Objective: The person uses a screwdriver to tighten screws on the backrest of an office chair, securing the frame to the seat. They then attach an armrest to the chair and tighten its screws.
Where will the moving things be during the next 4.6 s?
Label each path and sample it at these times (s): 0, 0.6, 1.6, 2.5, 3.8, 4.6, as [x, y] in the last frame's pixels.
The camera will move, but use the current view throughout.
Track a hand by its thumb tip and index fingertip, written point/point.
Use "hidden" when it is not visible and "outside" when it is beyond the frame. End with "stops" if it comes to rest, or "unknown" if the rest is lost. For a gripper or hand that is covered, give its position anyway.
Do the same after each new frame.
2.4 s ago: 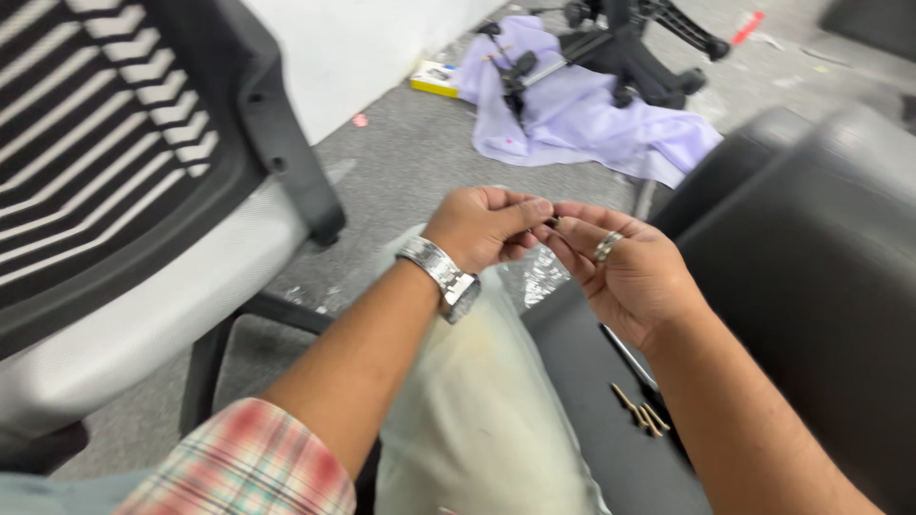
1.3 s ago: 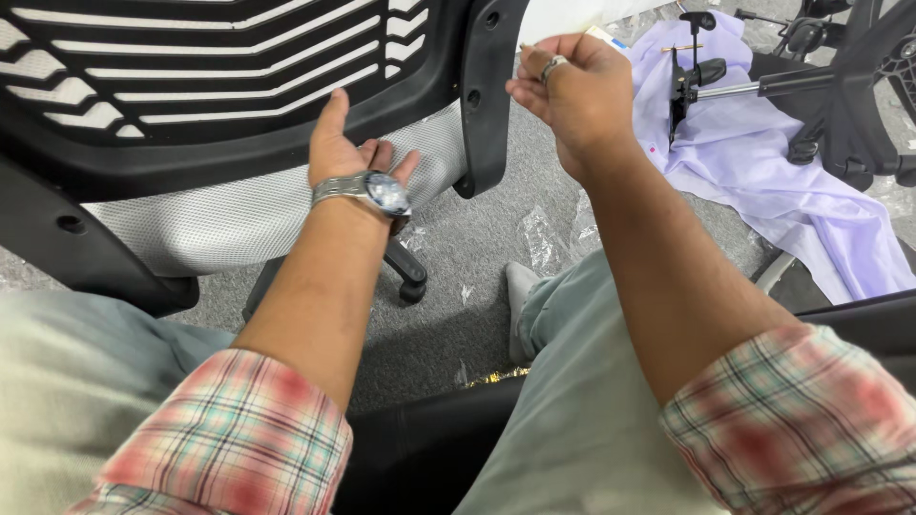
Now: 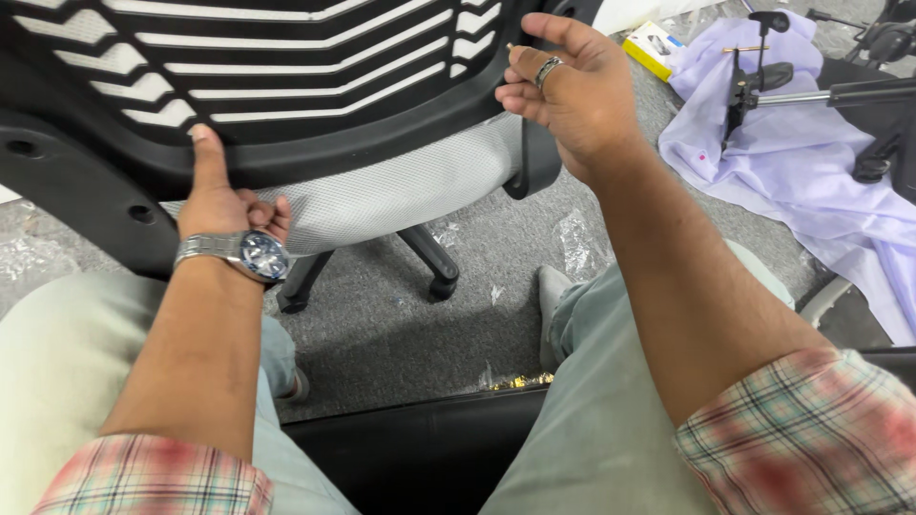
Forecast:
office chair with black slatted backrest and grey seat: [315, 86] [339, 79] [400, 50] outside [465, 8] outside
brass screw: [510, 47] [370, 101] [264, 142] [326, 84] [401, 160] hidden
left hand: [189, 126]/[242, 173] [245, 135]/[310, 184] [398, 167]/[429, 185] [299, 65]/[250, 87] outside/[337, 47] outside/[355, 64]
right hand: [520, 54]/[524, 26] [382, 105]/[387, 104] [269, 151]/[243, 51] [344, 94]/[324, 35] [403, 171]/[404, 159] [434, 157]/[434, 158]

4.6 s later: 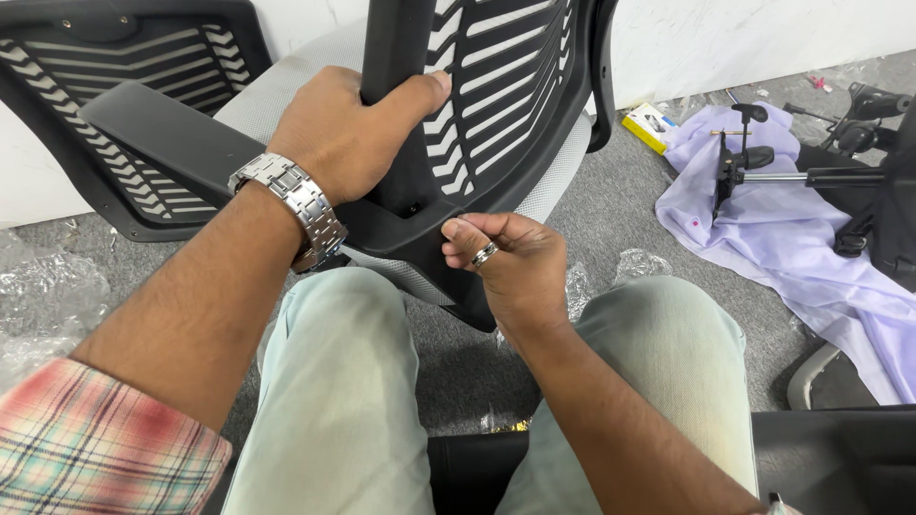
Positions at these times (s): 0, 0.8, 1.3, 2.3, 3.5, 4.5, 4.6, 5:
office chair with black slatted backrest and grey seat: [494, 107] [516, 128] [537, 132] [545, 130] [538, 106] [540, 100] [517, 115] [517, 115]
left hand: [438, 87]/[393, 143] [496, 97]/[447, 154] [547, 91]/[484, 161] [568, 86]/[497, 149] [491, 234]/[433, 164] [483, 213]/[405, 101] [508, 208]/[424, 99] [727, 358]/[726, 349]
right hand: [455, 226]/[454, 225] [495, 223]/[492, 222] [519, 221]/[510, 220] [525, 215]/[514, 212] [512, 219]/[511, 208] [544, 233]/[536, 223] [569, 237]/[559, 227] [698, 355]/[676, 327]

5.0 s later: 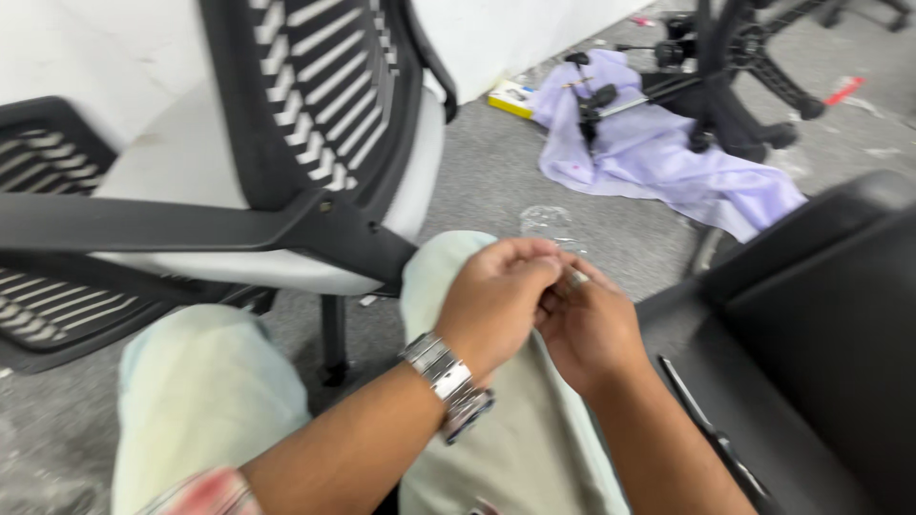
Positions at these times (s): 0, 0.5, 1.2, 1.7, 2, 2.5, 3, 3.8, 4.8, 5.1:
office chair with black slatted backrest and grey seat: [343, 114] [343, 114] [343, 114] [343, 114] [343, 114] [343, 114] [343, 114] [335, 126] [312, 114] [325, 121]
black-handled screwdriver: [704, 422] [691, 412] [680, 403] [673, 338] [622, 272] [489, 223] [423, 224] [402, 221] [320, 260] [282, 288]
brass screw: [325, 206] [325, 206] [325, 206] [325, 206] [325, 206] [325, 206] [315, 211] [300, 218] [214, 240] [187, 251]
left hand: [556, 260]/[562, 255] [689, 298]/[684, 320] [662, 360]/[654, 371] [638, 299]/[636, 318] [570, 214]/[569, 232] [412, 172]/[414, 191] [353, 229]/[313, 258] [315, 254]/[224, 220] [239, 266]/[173, 232] [222, 265]/[176, 232]
right hand: [556, 270]/[533, 254] [693, 328]/[668, 326] [672, 408]/[682, 400] [659, 348]/[663, 343] [595, 292]/[602, 262] [514, 254]/[504, 237] [467, 251]/[459, 231] [450, 248]/[439, 213] [381, 275]/[392, 257] [347, 293]/[364, 288]

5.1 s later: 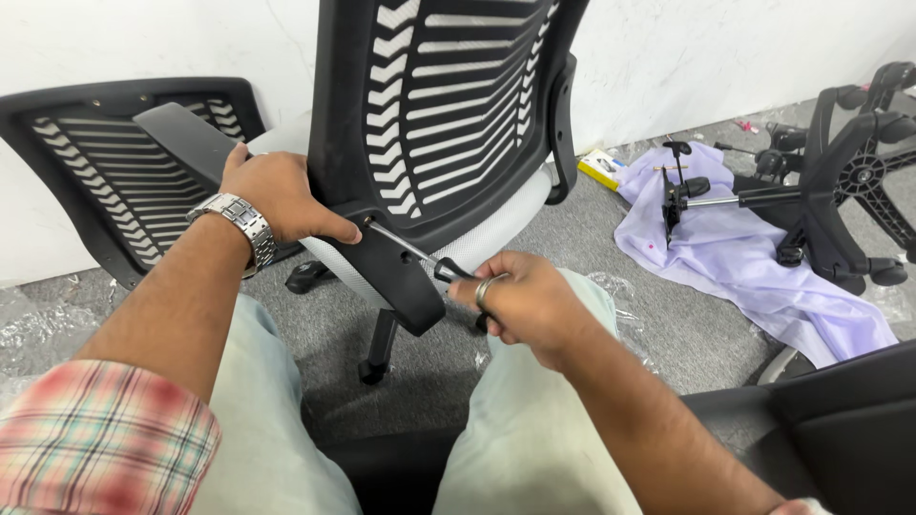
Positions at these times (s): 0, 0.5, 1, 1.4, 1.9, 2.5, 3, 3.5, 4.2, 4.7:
black-handled screwdriver: [438, 267] [417, 279] [423, 272] [424, 276] [414, 280] [410, 283] [418, 276] [401, 283] [394, 285] [391, 288]
brass screw: [369, 222] [357, 218] [353, 220] [351, 222] [344, 220] [339, 223] [338, 222] [335, 219] [329, 219] [326, 220]
left hand: [353, 242]/[318, 207] [344, 238]/[317, 193] [342, 239]/[309, 196] [340, 239]/[304, 197] [332, 237]/[298, 195] [330, 236]/[291, 192] [334, 237]/[295, 192] [327, 234]/[286, 188] stops
right hand: [460, 289]/[470, 288] [427, 309]/[442, 296] [438, 299]/[448, 283] [441, 310]/[451, 293] [437, 306]/[446, 301] [429, 295]/[425, 304] [428, 305]/[439, 288] [409, 312]/[422, 312] [408, 305]/[416, 317] [408, 298]/[401, 315]

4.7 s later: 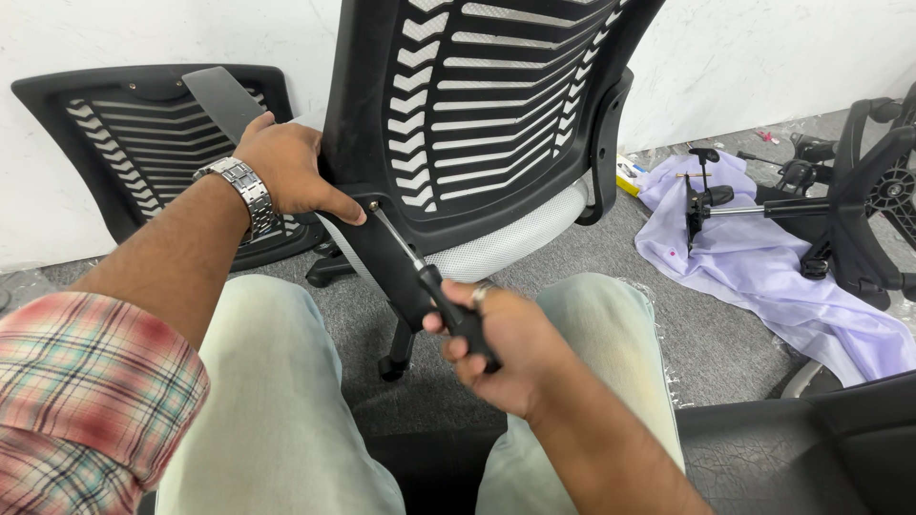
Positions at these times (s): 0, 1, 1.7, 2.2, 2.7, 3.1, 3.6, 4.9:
right hand: [445, 285]/[436, 302] [446, 287]/[442, 303] [444, 289]/[433, 304] [437, 309]/[447, 299] [448, 275]/[440, 297] [441, 300]/[452, 305] [429, 295]/[440, 313] [432, 281]/[427, 299]

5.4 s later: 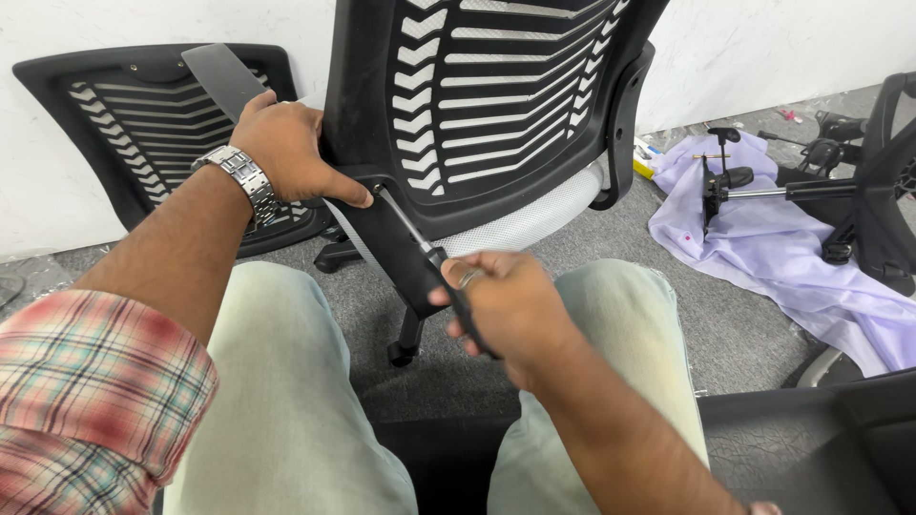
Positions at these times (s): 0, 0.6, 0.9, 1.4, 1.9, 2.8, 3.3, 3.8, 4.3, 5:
office chair with black slatted backrest and grey seat: [498, 122] [498, 126] [496, 127] [489, 124] [451, 135] [401, 136] stops
black-handled screwdriver: [435, 257] [445, 260] [430, 264] [454, 269] [535, 286] [609, 326] [686, 356] [782, 429] [727, 436] [734, 441]
brass screw: [378, 187] [375, 190] [372, 191] [308, 163] [308, 163] [308, 163] [308, 163] hidden hidden hidden
left hand: [360, 207]/[310, 162] [370, 141]/[322, 166] [368, 137]/[324, 164] [356, 130]/[318, 143] [283, 121]/[261, 116] [519, 289]/[522, 306] [708, 365]/[716, 377] [826, 422]/[811, 436] [760, 445]/[758, 458] [770, 452]/[763, 461]
right hand: [455, 270]/[448, 284] [449, 283]/[459, 282] [446, 270]/[433, 295] [465, 282]/[458, 298] [545, 297]/[535, 313] [608, 343]/[600, 351] [708, 398]/[673, 387] outside/[877, 467] outside/[819, 512] outside

